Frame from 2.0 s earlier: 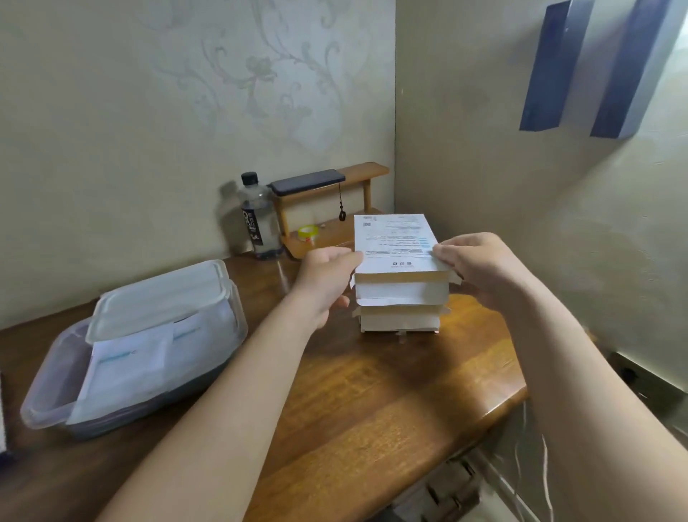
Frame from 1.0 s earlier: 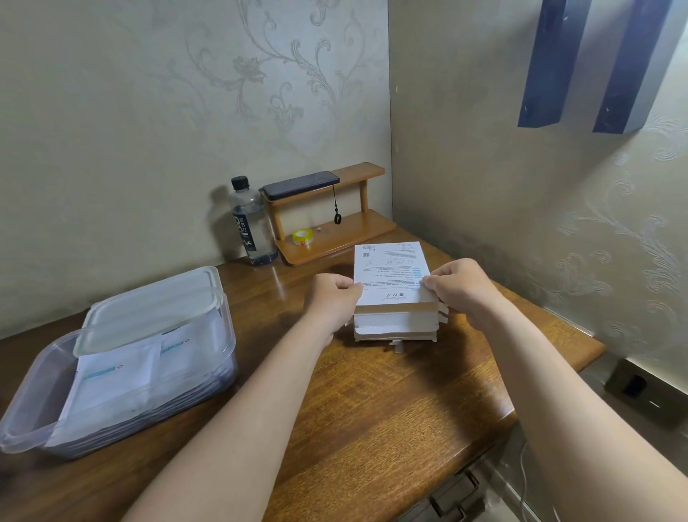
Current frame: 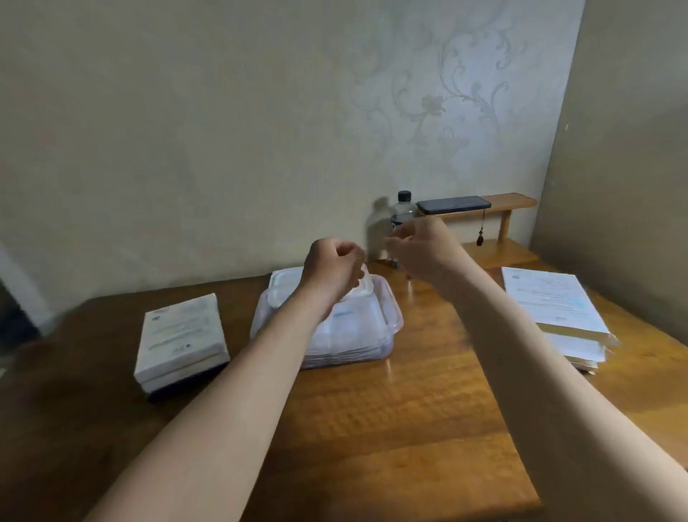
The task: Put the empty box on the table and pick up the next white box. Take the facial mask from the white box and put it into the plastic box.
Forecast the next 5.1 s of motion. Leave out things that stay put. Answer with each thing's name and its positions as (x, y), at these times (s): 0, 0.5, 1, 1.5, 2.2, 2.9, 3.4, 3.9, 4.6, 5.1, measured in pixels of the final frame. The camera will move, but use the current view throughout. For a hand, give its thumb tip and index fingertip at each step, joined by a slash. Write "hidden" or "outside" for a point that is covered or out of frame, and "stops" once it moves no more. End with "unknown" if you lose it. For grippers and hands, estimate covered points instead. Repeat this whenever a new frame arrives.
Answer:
white printed mask box: (179, 337) (179, 337) (187, 332) (189, 323) (269, 262) (281, 240) (274, 244) (269, 236) (249, 258) (249, 260)
left hand: (356, 255)/(365, 260) (141, 315)/(153, 311) (132, 347)/(136, 339) (131, 334)/(132, 327) (264, 279)/(263, 266) (294, 269)/(284, 242) (293, 274)/(280, 247) (298, 269)/(286, 244) (271, 259)/(265, 245) (270, 259)/(265, 246)
right hand: (391, 246)/(391, 260) (198, 317)/(196, 322) (190, 338)/(189, 323) (197, 314)/(200, 308) (310, 265)/(303, 247) (294, 265)/(310, 255) (295, 270)/(324, 261) (297, 268)/(303, 277) (304, 262)/(298, 260) (309, 262)/(295, 262)

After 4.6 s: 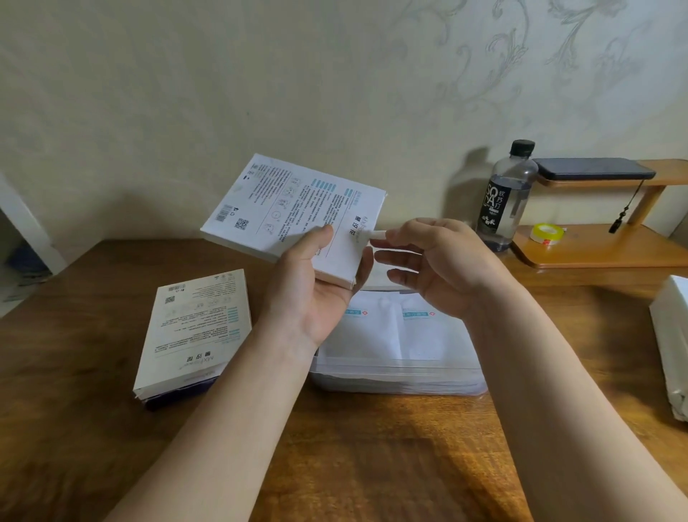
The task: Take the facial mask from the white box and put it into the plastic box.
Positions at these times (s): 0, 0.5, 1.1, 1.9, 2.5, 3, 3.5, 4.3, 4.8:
white printed mask box: (298, 217) (297, 219) (308, 216) (334, 223) (346, 229) (353, 228) (352, 228) (312, 218) (309, 219)
left hand: (339, 228)/(331, 204) (336, 229)/(330, 207) (345, 228)/(338, 202) (363, 232)/(367, 208) (332, 211)/(380, 227) (353, 226)/(364, 226) (353, 228)/(357, 222) (332, 226)/(329, 207) (325, 222)/(328, 213)
right hand: (387, 239)/(380, 236) (394, 240)/(369, 236) (416, 231)/(408, 235) (417, 243)/(400, 225) (403, 243)/(407, 202) (429, 203)/(431, 192) (437, 202)/(430, 201) (355, 265)/(355, 261) (353, 269)/(359, 267)

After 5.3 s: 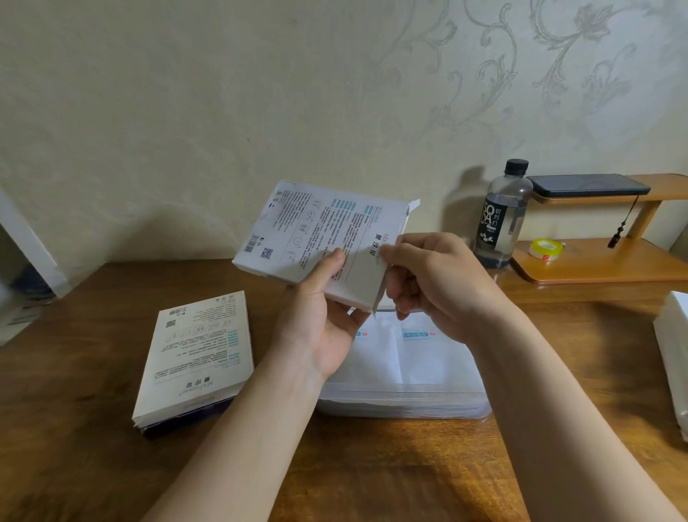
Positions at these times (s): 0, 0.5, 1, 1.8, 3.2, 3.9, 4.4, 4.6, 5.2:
white printed mask box: (326, 241) (332, 240) (326, 246) (302, 249) (303, 262) (303, 263) (304, 263) (305, 263) (310, 259)
white facial mask sachet: hidden hidden (393, 237) (381, 261) (432, 373) (426, 365) (427, 362) (427, 362) (435, 359)
left hand: (347, 253)/(341, 234) (387, 259)/(370, 230) (375, 268)/(357, 243) (349, 268)/(330, 250) (347, 271)/(329, 264) (351, 272)/(330, 265) (351, 272)/(329, 264) (350, 272)/(330, 265) (347, 266)/(331, 254)
right hand: (383, 253)/(386, 275) (378, 247)/(410, 267) (377, 241)/(408, 265) (404, 265)/(393, 218) (398, 368)/(404, 323) (417, 393)/(404, 318) (419, 401)/(404, 324) (414, 391)/(409, 320) (392, 266)/(389, 268)

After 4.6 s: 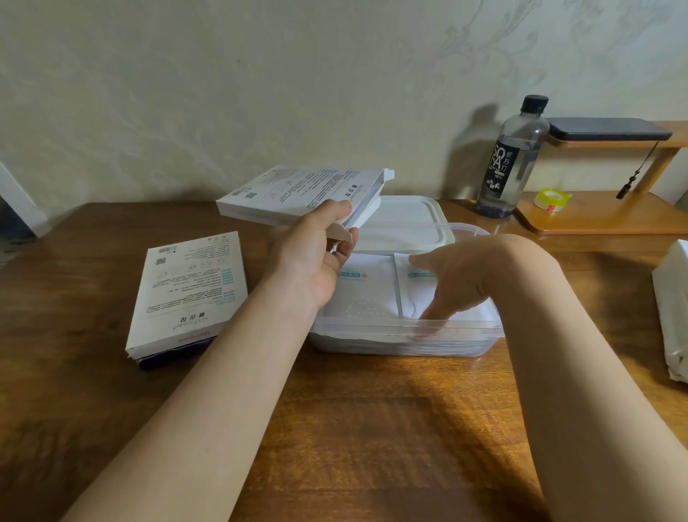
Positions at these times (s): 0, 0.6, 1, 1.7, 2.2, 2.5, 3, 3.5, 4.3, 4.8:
white printed mask box: (304, 195) (309, 191) (324, 184) (325, 196) (326, 189) (320, 186) (294, 182) stops
white facial mask sachet: hidden hidden hidden hidden (374, 185) (404, 159) (423, 206) (373, 275) (358, 293) (354, 293)
left hand: (352, 207)/(331, 198) (350, 200)/(333, 186) (356, 198)/(344, 178) (352, 198)/(347, 195) (348, 198)/(337, 186) (345, 197)/(334, 186) (325, 187)/(309, 179) (320, 186)/(299, 180) (321, 186)/(305, 176) (323, 186)/(304, 176)
right hand: (414, 330)/(410, 264) (398, 202)/(395, 203) (383, 197)/(375, 194) (382, 211)/(382, 204) (405, 168)/(403, 168) (459, 121)/(464, 118) (475, 164)/(472, 163) (386, 228)/(378, 219) (364, 322)/(346, 262) (339, 314)/(330, 248)

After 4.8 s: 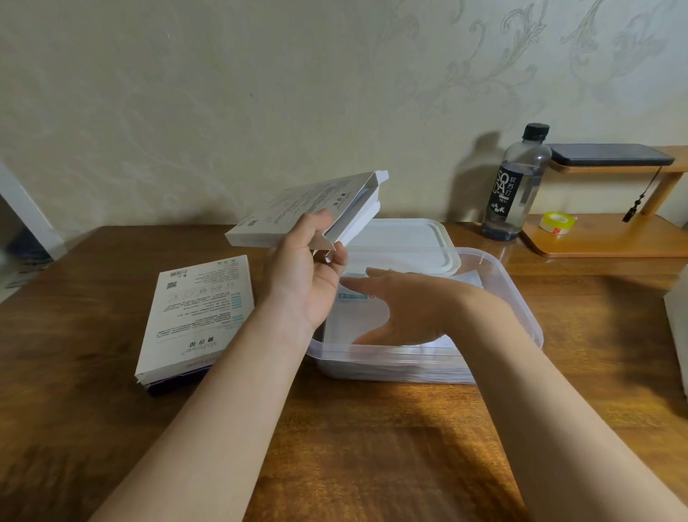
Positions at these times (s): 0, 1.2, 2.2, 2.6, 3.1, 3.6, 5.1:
white printed mask box: (306, 210) (317, 210) (342, 221) (327, 218) (318, 212) (316, 212) (329, 214)
white facial mask sachet: hidden hidden hidden (371, 214) (422, 180) (442, 275) (448, 322)
left hand: (332, 214)/(313, 204) (340, 212)/(332, 208) (336, 200)/(344, 213) (343, 215)/(342, 218) (347, 222)/(337, 213) stops
right hand: (346, 340)/(337, 273) (384, 217)/(379, 208) (391, 227)/(368, 214) (400, 212)/(402, 213) (460, 161)/(471, 165) (458, 223)/(454, 222) (428, 348)/(423, 299)

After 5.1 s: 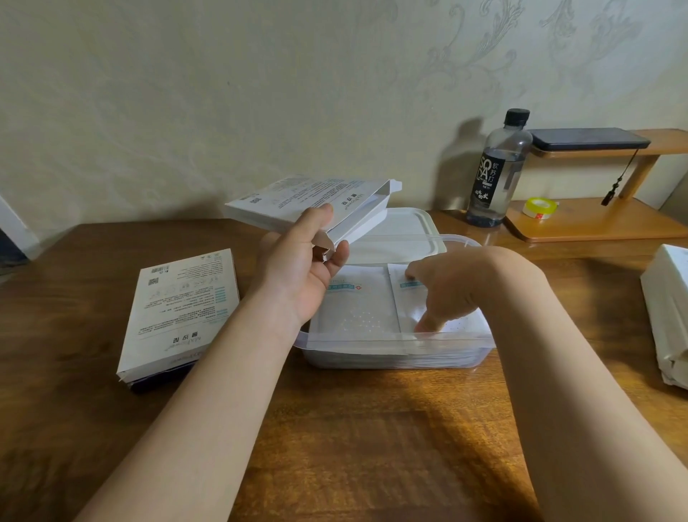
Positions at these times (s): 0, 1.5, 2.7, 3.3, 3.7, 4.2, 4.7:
white printed mask box: (311, 203) (322, 209) (295, 206) (274, 201) (280, 200) stops
white facial mask sachet: hidden (355, 205) (398, 160) (381, 285) (370, 303) (351, 308) (349, 308)
left hand: (332, 208)/(321, 203) (316, 185)/(328, 202) (322, 202)/(317, 213) (299, 194)/(292, 200) (304, 197)/(295, 202) stops
right hand: (414, 334)/(408, 286) (382, 218)/(374, 188) (446, 125)/(455, 130) (399, 239)/(390, 239) (384, 324)/(363, 264) (352, 330)/(332, 273) (342, 331)/(329, 268)

